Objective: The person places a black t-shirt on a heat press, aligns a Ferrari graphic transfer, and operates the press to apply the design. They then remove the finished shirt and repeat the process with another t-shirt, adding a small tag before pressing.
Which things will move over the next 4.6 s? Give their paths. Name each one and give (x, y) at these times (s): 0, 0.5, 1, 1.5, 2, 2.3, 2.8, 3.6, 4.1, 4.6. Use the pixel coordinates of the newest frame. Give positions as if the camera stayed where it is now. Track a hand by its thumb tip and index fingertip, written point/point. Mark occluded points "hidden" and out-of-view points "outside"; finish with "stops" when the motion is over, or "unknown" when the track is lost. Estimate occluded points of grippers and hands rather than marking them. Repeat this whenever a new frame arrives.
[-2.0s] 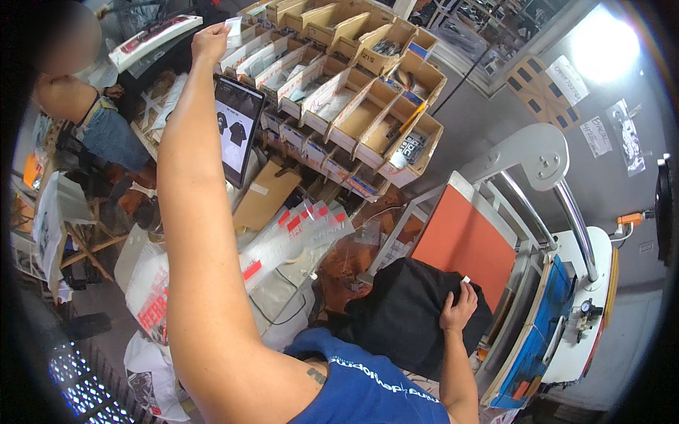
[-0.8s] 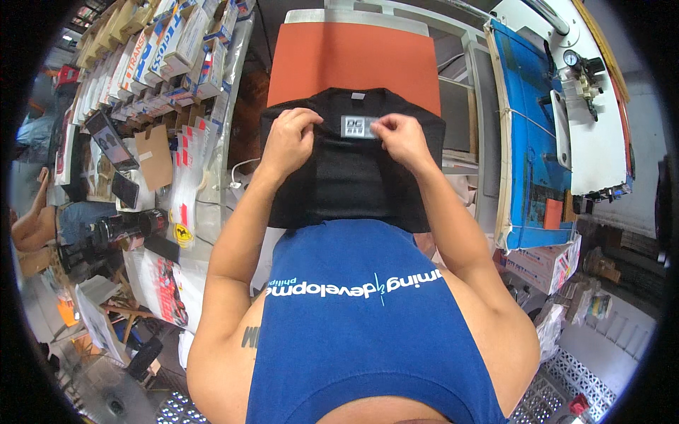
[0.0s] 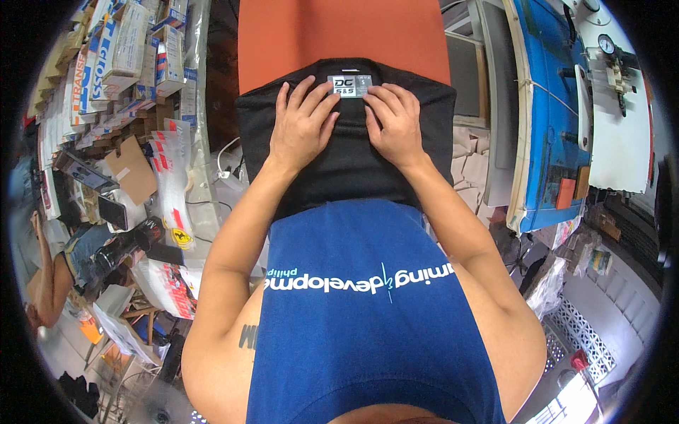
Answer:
blue heat press head with control box: (568, 106) (568, 106) (568, 106) (566, 106) (556, 100) (518, 100) (415, 131) (354, 109) (365, 110) (364, 114)
left hand: (333, 116)/(338, 94) (335, 116)/(338, 95) (330, 112)/(339, 95) (198, 166)/(200, 160) (281, 245)/(283, 244) (284, 249)/(285, 248) (270, 223)/(272, 220) (286, 282)/(274, 262) (308, 280)/(309, 256) (252, 265)/(247, 255)
right hand: (368, 112)/(368, 98) (370, 112)/(368, 97) (368, 110)/(367, 97) (591, 177)/(597, 188) (577, 155)/(586, 169) (549, 164)/(558, 163) (439, 172)/(561, 171) (361, 170)/(399, 169) (348, 180)/(379, 178) (347, 181)/(380, 175)

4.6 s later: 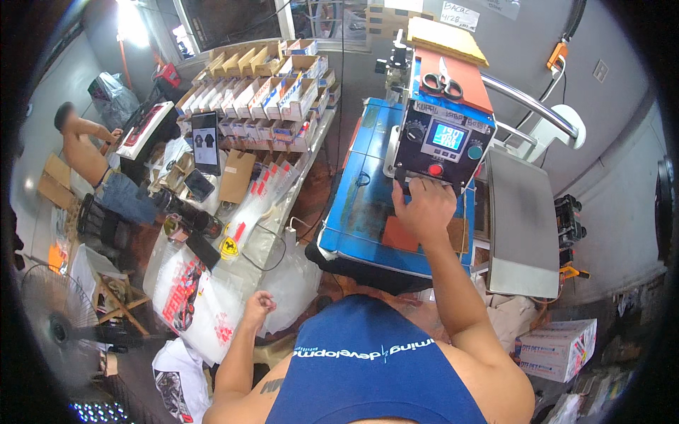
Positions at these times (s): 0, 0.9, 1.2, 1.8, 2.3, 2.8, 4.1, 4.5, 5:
blue heat press head with control box: (408, 175) (401, 186) (397, 178) (401, 184) (389, 172) (392, 167) (419, 172) (417, 173) (420, 179)
left hand: (269, 308)/(271, 296) (319, 350)/(325, 333) (329, 353)/(334, 334) (336, 369)/(337, 344) (296, 361)/(310, 321) (299, 343)/(321, 310) (315, 341)/(322, 329) (328, 288)/(332, 287) (337, 290)/(338, 291)

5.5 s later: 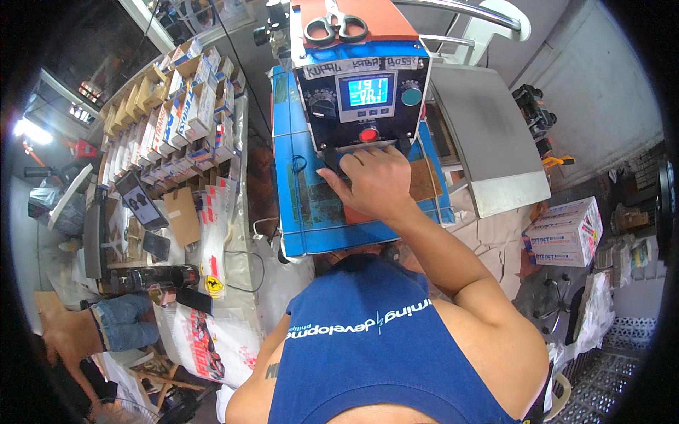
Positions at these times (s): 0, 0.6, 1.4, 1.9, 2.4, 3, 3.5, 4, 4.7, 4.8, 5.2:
black t-shirt: (263, 247) (263, 247) (263, 247) (263, 247) (310, 216) (316, 217) (340, 203) (298, 85) (336, 128) (336, 126) (335, 121)
small DG neck label transfer: hidden hidden (341, 146) (341, 146) (341, 146) (355, 137) (344, 106) (328, 63) (327, 81) stops
blue heat press head with control box: (356, 146) (363, 129) (492, 119) (496, 104) (511, 101) stops
left hand: (308, 305)/(310, 308) (262, 203)/(263, 201) (340, 106)/(340, 103) (400, 129)/(401, 117) (297, 156)/(292, 148) (297, 144)/(290, 139) (224, 216)/(222, 209) (206, 109)/(198, 112) (256, 98)/(254, 102) (257, 98)/(254, 101) (317, 90)/(314, 86)
right hand: (327, 174)/(350, 171) (368, 170)/(390, 176) (518, 140)/(525, 136) (540, 135)/(547, 137) (554, 128)/(563, 135) (420, 130)/(422, 125) (489, 168)/(491, 158) (458, 50)/(463, 52) (405, 72)/(409, 71) (404, 72)/(408, 70) (336, 89)/(342, 82)

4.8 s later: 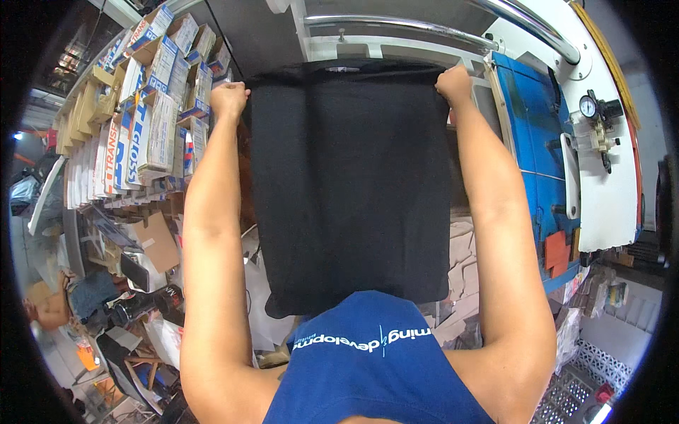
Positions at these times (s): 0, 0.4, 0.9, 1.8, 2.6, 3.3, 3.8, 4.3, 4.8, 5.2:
black t-shirt: (351, 185) (353, 185) (352, 188) (350, 193) (352, 201) (353, 183) (349, 185) (349, 182) stops
left hand: (242, 84)/(239, 86) (325, 86)/(322, 78) (263, 234)/(265, 231) (251, 260)/(255, 254) (249, 261)/(256, 258) (246, 167)/(274, 168) (240, 119)/(242, 122) (248, 93)/(247, 97) (273, 80)/(267, 85) (243, 102)/(251, 105)
right hand: (444, 76)/(449, 73) (352, 87)/(361, 76) (439, 223)/(449, 219) (461, 237)/(454, 238) (459, 243)/(451, 244) (451, 149)/(429, 154) (451, 116)/(457, 117) (437, 88)/(439, 94) (418, 77)/(427, 78) (441, 93)/(435, 95)

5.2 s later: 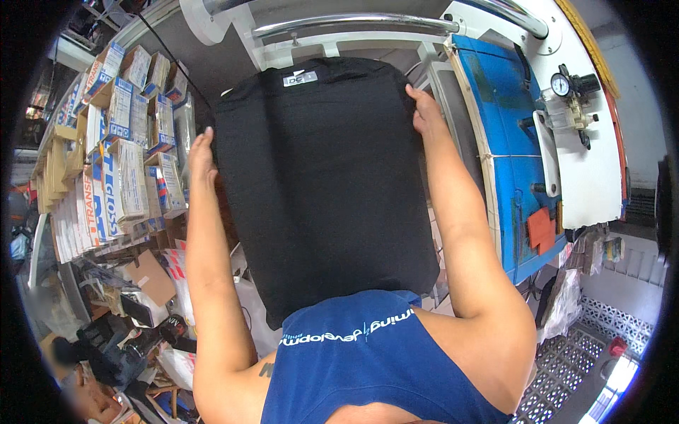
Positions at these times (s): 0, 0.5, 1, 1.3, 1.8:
black t-shirt: (324, 185) (326, 188) (327, 185) (326, 187) (322, 200)
left hand: (207, 128)/(216, 129) (206, 125)/(206, 130) (222, 135)/(221, 136) (247, 255)/(258, 253) (254, 288)/(259, 286)
right hand: (404, 85)/(398, 88) (418, 83)/(421, 89) (410, 100)/(418, 101) (429, 220)/(418, 225) (438, 237)/(436, 241)

